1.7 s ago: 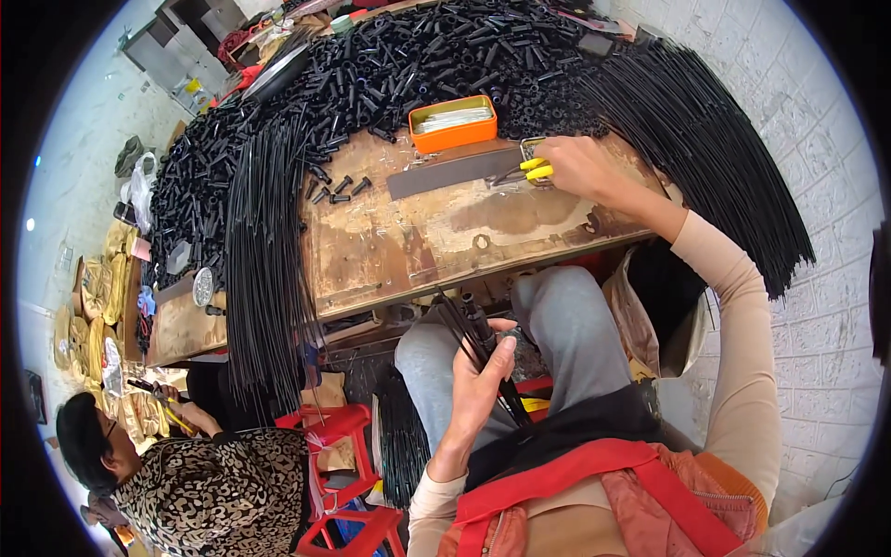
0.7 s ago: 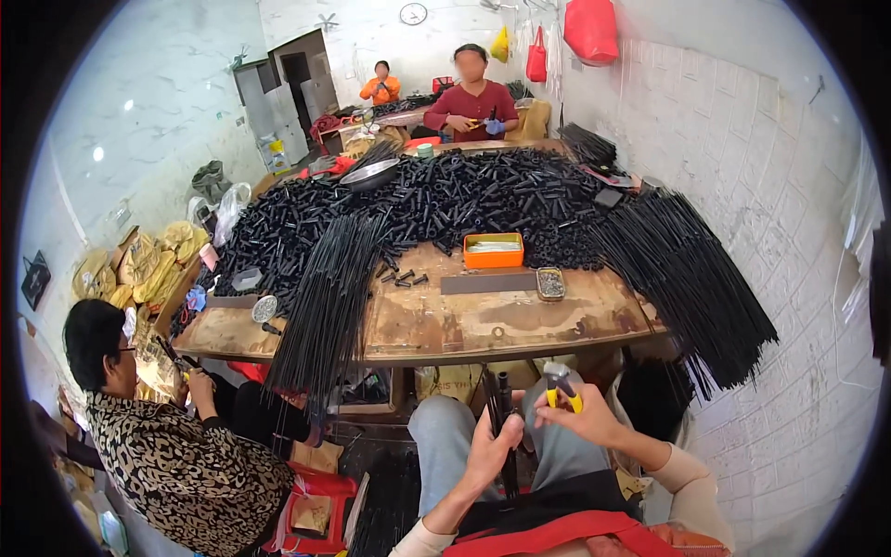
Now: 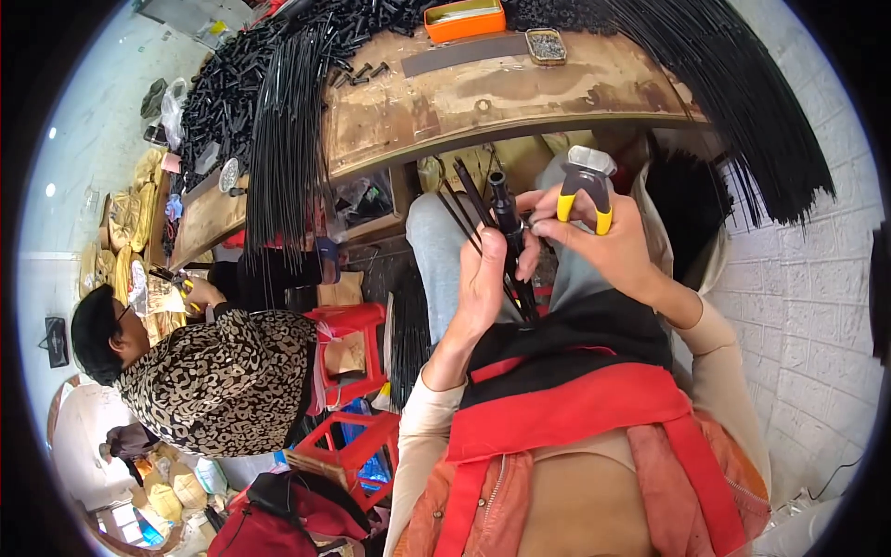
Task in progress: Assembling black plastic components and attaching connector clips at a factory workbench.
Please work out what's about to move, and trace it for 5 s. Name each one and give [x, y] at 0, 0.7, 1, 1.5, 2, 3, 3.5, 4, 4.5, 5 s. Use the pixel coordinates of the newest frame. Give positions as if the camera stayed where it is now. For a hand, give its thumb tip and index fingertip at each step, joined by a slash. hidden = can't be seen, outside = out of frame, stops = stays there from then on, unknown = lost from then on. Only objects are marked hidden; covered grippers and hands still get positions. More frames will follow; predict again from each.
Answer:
yellow-handled pliers: [586, 188] [578, 227] [551, 185] [571, 255] [570, 264] [574, 246] [564, 240] [552, 217] [611, 91] [629, 96]
black umbrella rib and shaft assembly: [507, 251] [511, 248] [504, 253] [499, 254] [500, 254] [497, 239] [496, 241] [492, 236] [495, 237] [518, 208]
left hand: [488, 233]/[533, 202] [500, 238]/[540, 206] [482, 236]/[528, 194] [481, 232]/[533, 234] [480, 234]/[533, 234] [475, 215]/[531, 203] [476, 223]/[522, 228] [461, 202]/[519, 193] [451, 206]/[500, 196] [371, 221]/[403, 194]
right hand: [548, 232]/[545, 216] [549, 238]/[549, 222] [544, 232]/[537, 202] [585, 274]/[579, 255] [585, 278]/[560, 250] [584, 271]/[555, 238] [574, 266]/[551, 236] [563, 235]/[539, 207] [598, 122]/[589, 87] [664, 223]/[662, 184]

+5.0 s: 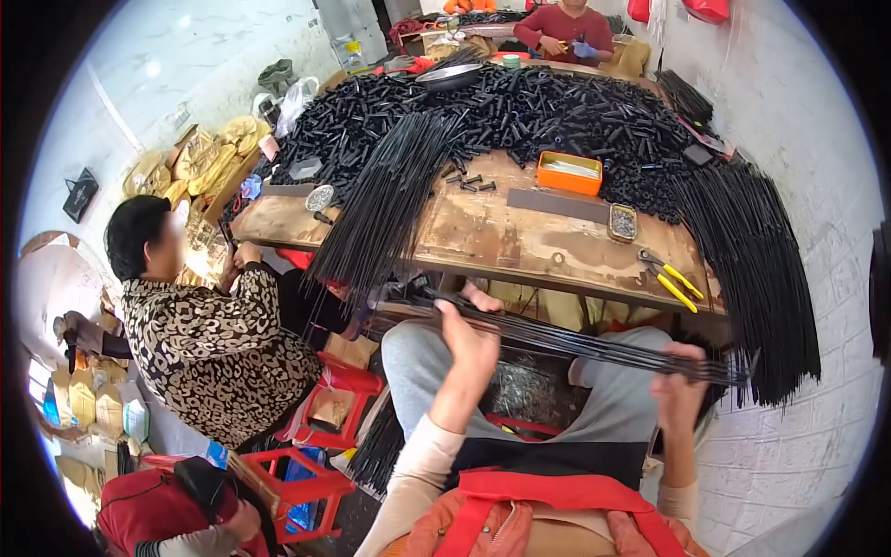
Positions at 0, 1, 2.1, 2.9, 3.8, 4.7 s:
black umbrella rib and shaft assembly: [557, 338] [568, 377] [574, 384] [568, 338] [580, 386] [580, 380]
left hand: [432, 302]/[468, 292] [571, 361]/[572, 348] [565, 372]/[573, 361] [569, 320]/[563, 317] [595, 371]/[611, 340] [597, 358]/[605, 341]
right hand: [663, 377]/[671, 347] [579, 364]/[586, 349] [588, 366]/[602, 356] [655, 218]/[657, 207] [633, 344]/[629, 333] [628, 346]/[626, 332]

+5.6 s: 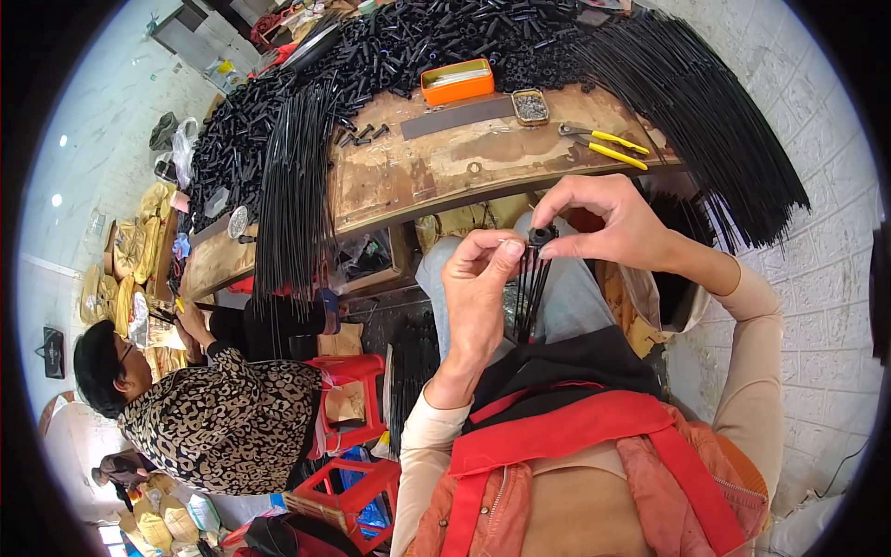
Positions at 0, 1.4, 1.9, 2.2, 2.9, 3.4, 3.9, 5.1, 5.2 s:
yellow-handled pliers: [600, 142] [600, 142] [600, 142] [600, 142] [600, 142] [594, 140] [618, 127] [549, 273] [559, 290]
black umbrella rib and shaft assembly: [529, 290] [506, 280] [483, 286] [483, 273] [493, 288] [486, 288] [473, 295] [480, 308] [491, 316]
round black plastic notch cap: [540, 237] [487, 211] [442, 211] [441, 197] [439, 205] [464, 228] [433, 246] [471, 286] [482, 299]
left hand: [513, 242]/[515, 238] [507, 239]/[482, 209] [462, 237]/[437, 200] [459, 218]/[438, 188] [450, 217]/[454, 186] [463, 234]/[472, 214] [467, 246]/[464, 237] [504, 297]/[501, 254] [516, 312]/[514, 267]
right hand: [554, 257]/[545, 226] [519, 242]/[514, 206] [475, 275]/[491, 276] [473, 263]/[493, 265] [491, 272]/[488, 272] [597, 155]/[605, 131] [607, 122]/[601, 125] [573, 273]/[543, 241] [594, 311]/[562, 275]

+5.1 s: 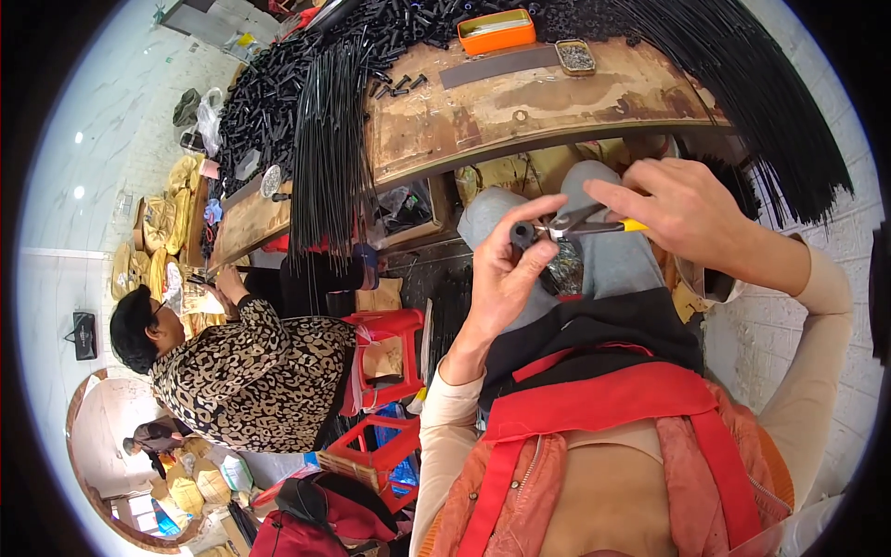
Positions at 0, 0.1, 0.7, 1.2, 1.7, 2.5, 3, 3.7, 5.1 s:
yellow-handled pliers: [606, 224] [616, 243] [626, 270] [628, 268] [618, 251] [605, 235] [589, 172] [568, 38] [647, 154]
black umbrella rib and shaft assembly: [533, 258] [544, 268] [553, 266] [554, 260] [546, 251] [543, 256] [518, 240] [533, 220] [573, 256]
round black plastic notch cap: [523, 234] [534, 248] [538, 246] [543, 239] [530, 224] [527, 222] [468, 195] [518, 183] [562, 198]
left hand: [559, 247]/[554, 202] [572, 263]/[569, 216] [567, 265]/[571, 221] [572, 261]/[576, 214] [558, 245]/[567, 205] [548, 229]/[544, 219] [497, 197]/[502, 171] [528, 181]/[541, 172] [549, 195]/[583, 170]
right hand: [629, 226]/[600, 189] [650, 268]/[620, 226] [649, 318]/[627, 280] [650, 311]/[626, 276] [639, 293]/[625, 271] [616, 256]/[626, 247] [602, 181]/[596, 158] [579, 51]/[582, 52] [604, 200]/[607, 191]

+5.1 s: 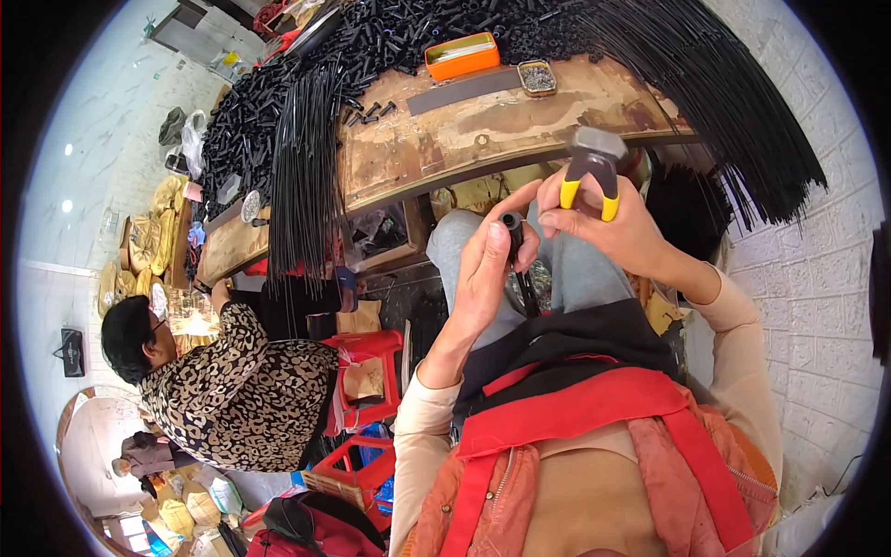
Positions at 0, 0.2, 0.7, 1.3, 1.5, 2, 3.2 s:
yellow-handled pliers: [592, 173] [589, 200] [578, 224] [527, 162] [571, 239] [571, 239] [594, 108]
black umbrella rib and shaft assembly: [523, 276] [523, 276] [518, 276] [506, 276] [509, 272] [503, 278] [301, 319]
round black plastic notch cap: [511, 221] [513, 221] [511, 221] [490, 215] [502, 216] [492, 220] hidden
left hand: [495, 221]/[534, 192] [494, 220]/[537, 195] [499, 220]/[535, 194] [467, 212]/[503, 176] [469, 208]/[514, 216] [472, 217]/[514, 229] [147, 205]/[207, 172]
right hand: [551, 220]/[555, 212] [550, 226]/[551, 213] [548, 225]/[544, 209] [522, 212]/[527, 199] [579, 255]/[582, 251] [569, 251]/[579, 264] [603, 120]/[613, 112]

